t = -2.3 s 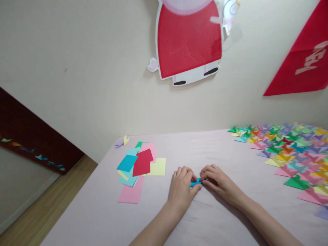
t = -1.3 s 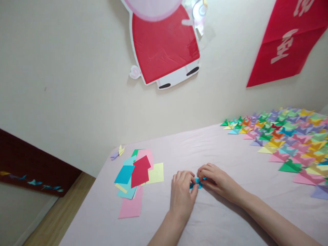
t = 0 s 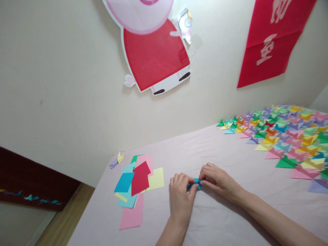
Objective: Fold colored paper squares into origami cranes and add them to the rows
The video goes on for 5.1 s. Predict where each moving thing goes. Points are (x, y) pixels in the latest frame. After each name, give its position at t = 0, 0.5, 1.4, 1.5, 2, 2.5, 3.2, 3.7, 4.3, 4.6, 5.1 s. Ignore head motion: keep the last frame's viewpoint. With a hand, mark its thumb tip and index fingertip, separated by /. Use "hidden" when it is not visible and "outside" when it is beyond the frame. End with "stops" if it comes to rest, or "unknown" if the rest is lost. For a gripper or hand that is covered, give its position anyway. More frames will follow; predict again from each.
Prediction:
blue origami paper crane: (196, 182) (198, 181) (189, 175) (190, 176) (192, 178) (193, 180) (195, 184) (191, 177) stops
left hand: (195, 184)/(195, 186) (193, 180)/(194, 185) (189, 177)/(190, 177) (189, 177)/(190, 178) (193, 177)/(192, 180) (193, 178)/(193, 184) (196, 179)/(195, 187) (192, 176)/(192, 182) (189, 174)/(189, 181) (188, 176)/(188, 181) (186, 174)/(187, 178)
right hand: (199, 180)/(202, 184) (202, 171)/(206, 177) (192, 174)/(192, 177) (191, 174)/(192, 176) (192, 173)/(192, 172) (192, 172)/(194, 178) (194, 172)/(197, 178) (192, 174)/(193, 176) (191, 174)/(192, 177) (189, 175)/(191, 177) (191, 174)/(196, 181)

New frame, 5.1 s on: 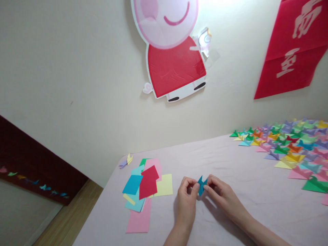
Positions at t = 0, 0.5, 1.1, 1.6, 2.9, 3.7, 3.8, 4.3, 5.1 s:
blue origami paper crane: (201, 186) (203, 189) (203, 188) (206, 187) (205, 185) (211, 190) (208, 189) (205, 186) (208, 183)
left hand: (198, 184)/(198, 187) (200, 185)/(200, 186) (198, 183)/(198, 187) (204, 187)/(202, 190) (207, 190)/(207, 196) (208, 191)/(207, 198) (205, 188)/(205, 197) (202, 186)/(203, 194) (204, 193)/(204, 195)
right hand: (203, 184)/(209, 193) (201, 188)/(204, 195) (202, 187)/(204, 194) (203, 186)/(207, 192) (206, 181)/(207, 187) (210, 176)/(212, 182) (211, 175)/(210, 179) (209, 178)/(206, 186) (209, 178)/(212, 185)

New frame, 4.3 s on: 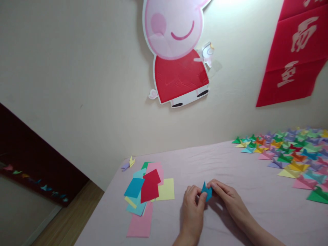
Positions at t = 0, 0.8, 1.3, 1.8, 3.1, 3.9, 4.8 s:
left hand: (204, 191)/(205, 200) (206, 199)/(206, 201) (202, 193)/(205, 192) (201, 193)/(204, 194) (200, 192)/(201, 198) (203, 190)/(203, 196) (202, 194)/(203, 197)
right hand: (211, 183)/(208, 191) (211, 184)/(214, 191) (207, 189)/(208, 192) (207, 191)/(207, 194) (207, 194)/(202, 195) (208, 193)/(204, 194) (205, 192)/(205, 195)

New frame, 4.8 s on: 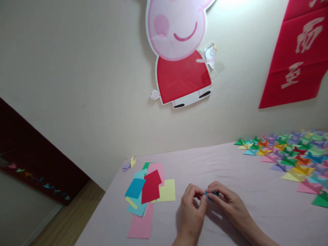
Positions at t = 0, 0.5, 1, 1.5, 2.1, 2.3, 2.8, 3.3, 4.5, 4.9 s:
blue origami paper crane: (211, 194) (216, 199) (209, 195) (210, 195) (202, 195) (203, 196) (207, 194) (205, 190) (204, 190) (203, 191)
left hand: (203, 196)/(205, 199) (207, 199)/(208, 203) (204, 192)/(204, 198) (208, 192)/(205, 199) (200, 187)/(197, 195) (200, 188)/(197, 195) (208, 194)/(203, 199) (205, 192)/(204, 197) (206, 196)/(204, 191) (204, 192)/(202, 196)
right hand: (207, 194)/(207, 197) (209, 191)/(212, 198) (208, 190)/(204, 187) (209, 190)/(208, 181) (208, 195)/(202, 194) (206, 196)/(203, 197) (208, 190)/(211, 195) (208, 190)/(207, 188) (208, 192)/(209, 190) (206, 192)/(208, 200)

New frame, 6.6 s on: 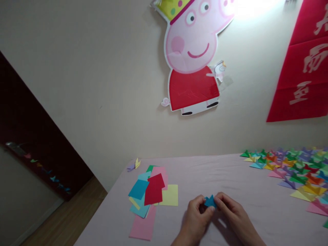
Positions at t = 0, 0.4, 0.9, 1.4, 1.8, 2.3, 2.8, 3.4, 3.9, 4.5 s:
blue origami paper crane: (210, 202) (211, 202) (211, 199) (211, 201) (210, 200) (210, 201) (261, 172) (262, 170) (262, 171) (262, 174)
left hand: (214, 208)/(209, 212) (213, 211)/(209, 214) (212, 206)/(212, 210) (213, 204)/(213, 208) (209, 205)/(212, 208) (210, 210)/(214, 209) (207, 206)/(214, 207) (208, 206)/(214, 207) (208, 205)/(214, 207) (207, 213)/(213, 206)
right hand: (213, 198)/(216, 209) (217, 194)/(215, 203) (216, 194)/(217, 203) (214, 200)/(212, 196) (216, 202)/(208, 191) (213, 203)/(212, 208) (263, 170)/(269, 174) (264, 168)/(271, 172) (262, 165)/(269, 168) (230, 214)/(224, 203)

